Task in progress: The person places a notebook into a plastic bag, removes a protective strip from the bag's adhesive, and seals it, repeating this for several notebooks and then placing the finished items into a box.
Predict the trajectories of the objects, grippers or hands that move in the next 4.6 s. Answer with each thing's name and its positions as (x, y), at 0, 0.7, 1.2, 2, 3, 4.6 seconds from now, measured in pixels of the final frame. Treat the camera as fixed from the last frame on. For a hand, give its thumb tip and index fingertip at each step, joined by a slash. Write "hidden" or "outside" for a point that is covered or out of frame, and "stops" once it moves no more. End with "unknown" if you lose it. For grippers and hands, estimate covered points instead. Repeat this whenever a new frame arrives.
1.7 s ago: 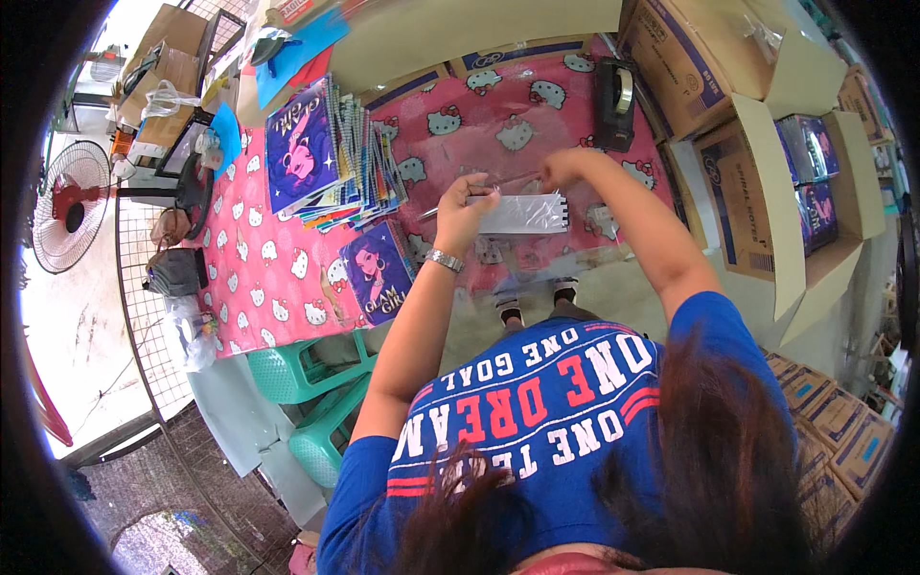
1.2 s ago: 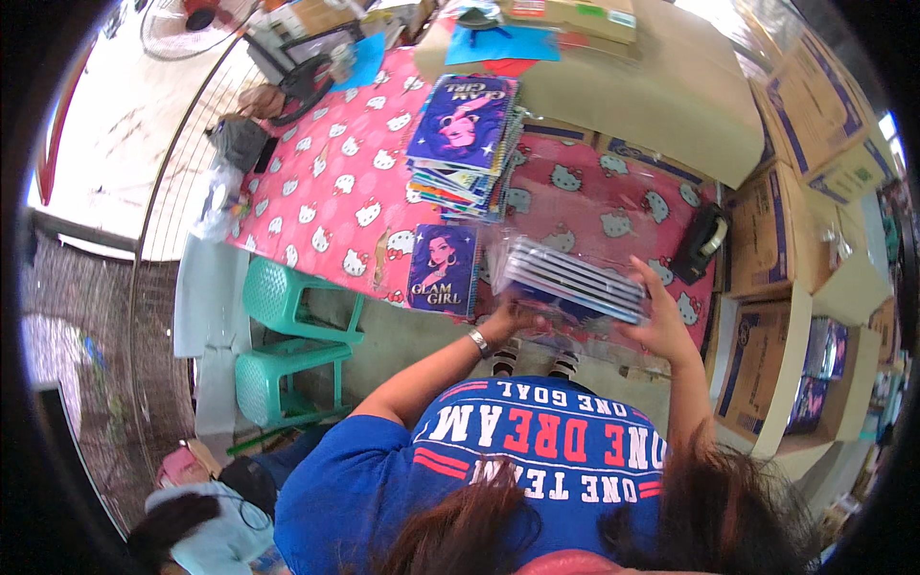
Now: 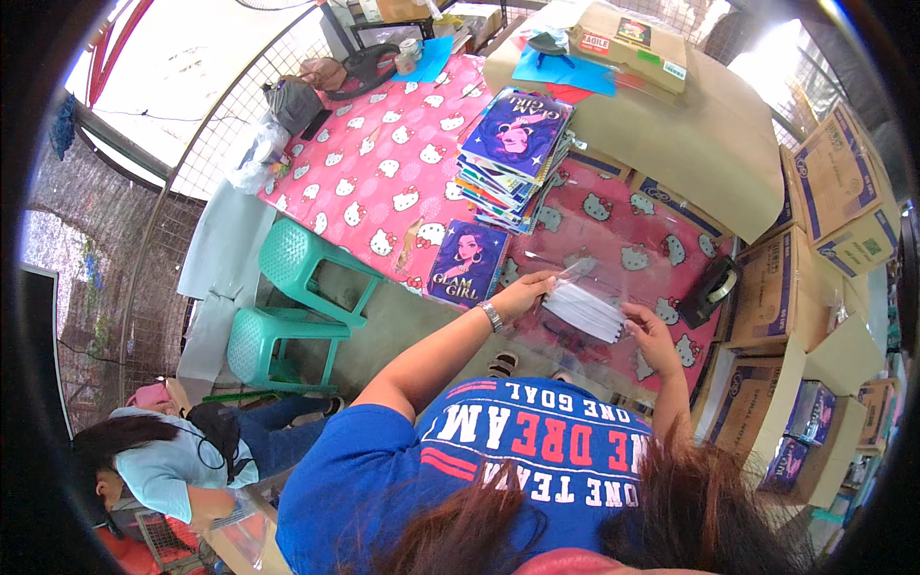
left hand: (553, 282)/(564, 280) (552, 283)/(564, 281) (551, 283)/(564, 279) (552, 286)/(560, 280) (570, 299)/(575, 288) (561, 284)/(562, 277)
right hand: (628, 325)/(625, 308) (625, 323)/(621, 309) (622, 325)/(619, 309) (612, 318)/(611, 310) (598, 316)/(596, 303) (614, 249)/(614, 260)

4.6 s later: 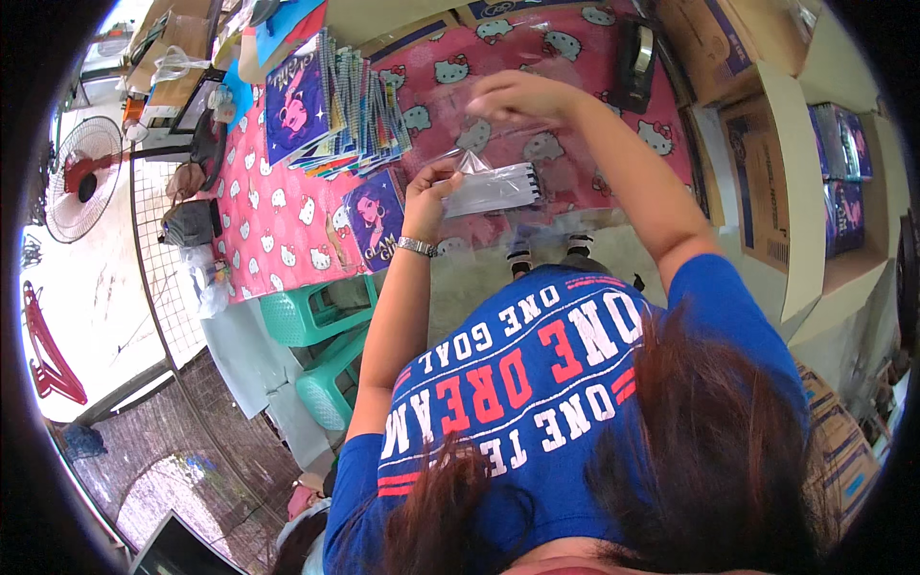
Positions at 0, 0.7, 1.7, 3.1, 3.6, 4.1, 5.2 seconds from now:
plastic-wrapped bundle of spiral notebooks: (490, 190) (509, 185) (831, 155) (833, 148) (833, 148) (833, 148) hidden
stack of Glam Girl spiral notebooks: (296, 103) (296, 103) (296, 103) (345, 82) (464, 202) (485, 181) (479, 189)
left hand: (458, 176)/(457, 167) (489, 213)/(511, 150) (287, 129)/(276, 113) (307, 88)/(318, 91) (407, 182)/(426, 163) (477, 218)/(455, 169) (477, 224)/(482, 200)
right hand: (471, 107)/(484, 114) (517, 218)/(524, 161) (821, 153)/(831, 176) (366, 90)/(375, 68) (517, 218)/(499, 168) (517, 209)/(522, 153) (459, 233)/(462, 161)

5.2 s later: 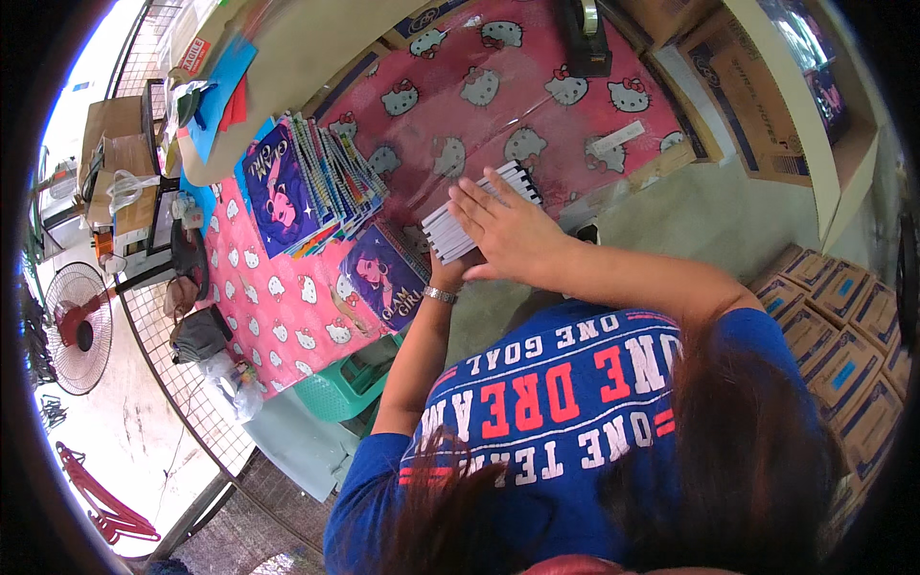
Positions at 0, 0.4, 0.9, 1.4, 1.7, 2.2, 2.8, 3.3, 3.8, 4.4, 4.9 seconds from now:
stack of Glam Girl spiral notebooks: (474, 213) (477, 174) (473, 152) (480, 150) (480, 150) (481, 152) (476, 153) (479, 156) (476, 154) (475, 157) (470, 152)
clear plastic wrapping sheet: (482, 151) (482, 151) (482, 151) (501, 186) (512, 181) (498, 149) (479, 125) (444, 121) (440, 123) (464, 119) (501, 130)
left hand: (485, 247)/(480, 222) (459, 220)/(447, 186) (516, 261)/(513, 247) (502, 243)/(497, 244) (481, 261)/(474, 255) (516, 221)/(504, 180) (519, 211)/(496, 176) (524, 219)/(502, 175) (489, 191)/(490, 171) (475, 185)/(472, 162) (443, 208)/(426, 188)
right hand: (474, 268)/(449, 194) (480, 179)/(503, 132) (492, 125)/(528, 127) (527, 190)/(531, 154) (581, 196)/(575, 191) (531, 112)/(530, 113) (475, 92)/(475, 75) (431, 80)/(434, 76) (448, 101)/(429, 95) (426, 99)/(428, 97) (494, 157)/(488, 151)

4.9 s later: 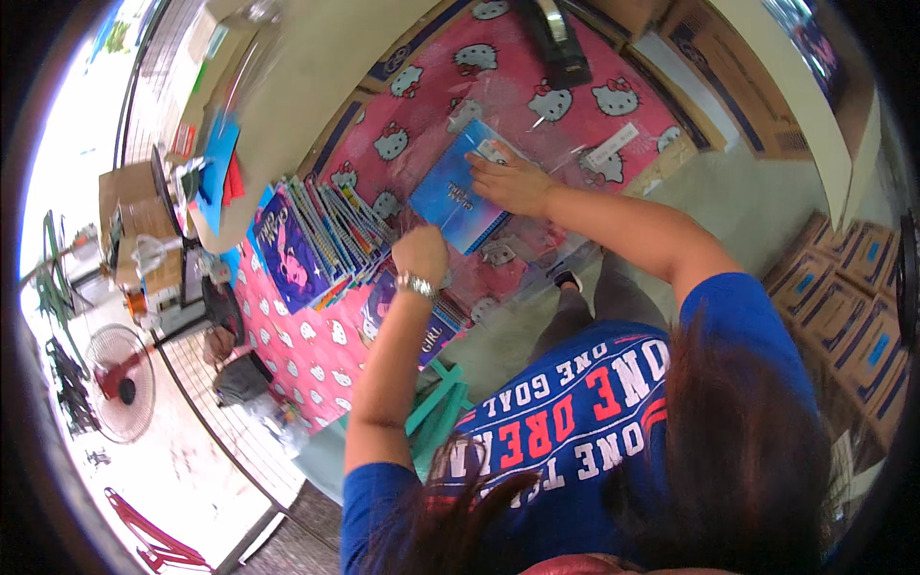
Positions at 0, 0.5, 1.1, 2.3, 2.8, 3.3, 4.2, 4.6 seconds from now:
stack of Glam Girl spiral notebooks: (467, 187) (480, 179) (474, 176) (470, 182) (477, 179) (468, 200) (488, 217) (487, 215)
clear plastic wrapping sheet: (474, 180) (486, 170) (484, 164) (469, 177) (483, 172) (468, 200) (485, 209) (484, 204)
left hand: (450, 246)/(432, 228) (474, 204)/(444, 171) (475, 208)/(469, 207) (504, 225)/(481, 199) (460, 212)/(450, 207) (345, 177)/(418, 197) (418, 240)/(449, 201) (439, 230)/(456, 200)
right hand: (491, 189)/(485, 184) (549, 96)/(544, 85) (483, 258)/(468, 205) (491, 202)/(493, 189) (526, 202)/(543, 185) (539, 160)/(526, 179) (554, 196)/(519, 159) (528, 205)/(505, 152)

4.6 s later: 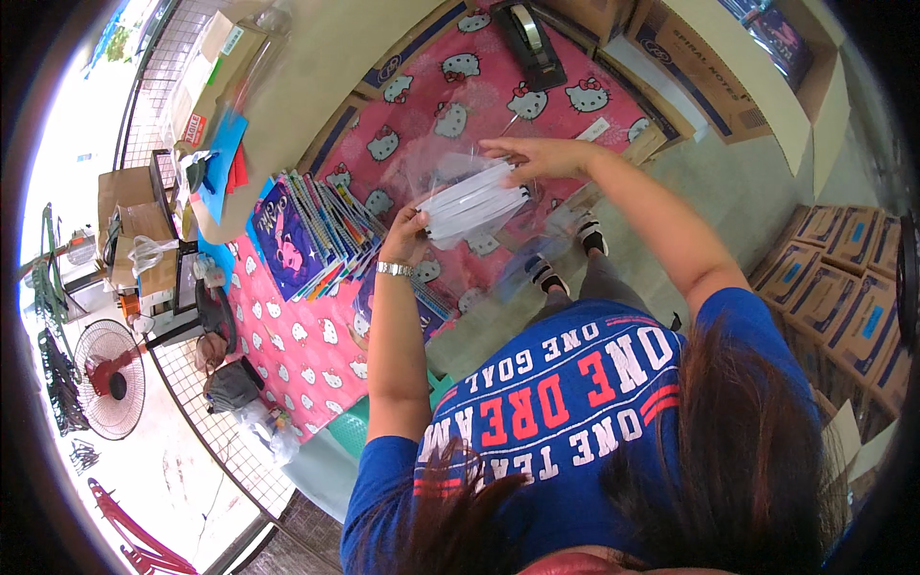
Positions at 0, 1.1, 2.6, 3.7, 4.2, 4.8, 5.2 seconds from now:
stack of Glam Girl spiral notebooks: (471, 203) (470, 212) (489, 202) (477, 221) (482, 224) (474, 230) (485, 217)
clear plastic wrapping sheet: (469, 191) (463, 204) (488, 200) (470, 211) (474, 220) (474, 230) (482, 217)
left hand: (427, 215)/(444, 191) (456, 227)/(444, 214) (483, 241)/(476, 235) (424, 242)/(431, 216) (459, 221)/(445, 208) (458, 252)/(453, 231) (458, 235)/(444, 214)
right hand: (508, 189)/(486, 145) (482, 207)/(486, 194) (461, 246)/(413, 210) (518, 203)/(483, 183) (492, 208)/(479, 198) (494, 233)/(502, 221) (554, 59)/(559, 61)

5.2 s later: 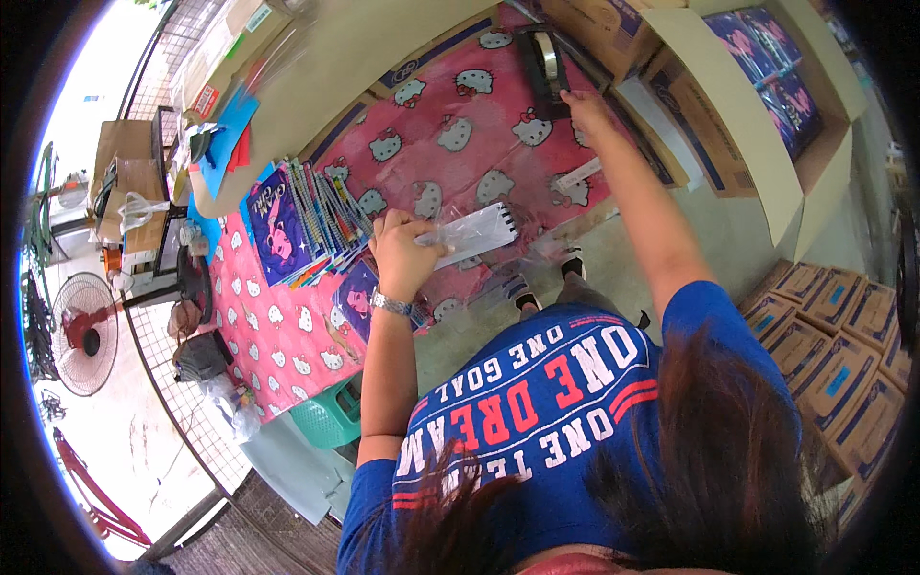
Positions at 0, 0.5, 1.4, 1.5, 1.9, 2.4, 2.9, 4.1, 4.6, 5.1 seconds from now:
stack of Glam Girl spiral notebooks: (471, 234) (475, 232) (473, 172) (488, 147) (835, 86) (792, 107) stops
stack of Glam Girl spiral notebooks: (279, 229) (279, 229) (279, 229) (279, 229) (279, 229) (279, 229) (279, 229) (353, 290) (410, 260) (445, 228)
clear plastic wrapping sheet: (469, 234) (470, 230) (473, 172) (488, 147) (835, 86) (792, 107) stops
small stack of purple Glam Girl notebooks: (359, 299) (359, 299) (359, 299) (359, 299) (359, 299) (379, 307) (385, 300) hidden (348, 286) (348, 286)
left hand: (443, 250)/(433, 227) (439, 233)/(441, 227) (366, 170)/(410, 160) (347, 160)/(401, 141) (387, 245)/(399, 233) (348, 316)/(353, 310) (363, 301)/(365, 295) (343, 321)/(357, 292) (356, 265)/(376, 240) (455, 265)/(406, 232)
right hand: (563, 89)/(568, 92) (523, 132)/(522, 130) (533, 213)/(539, 150) (546, 203)/(560, 134) unknown

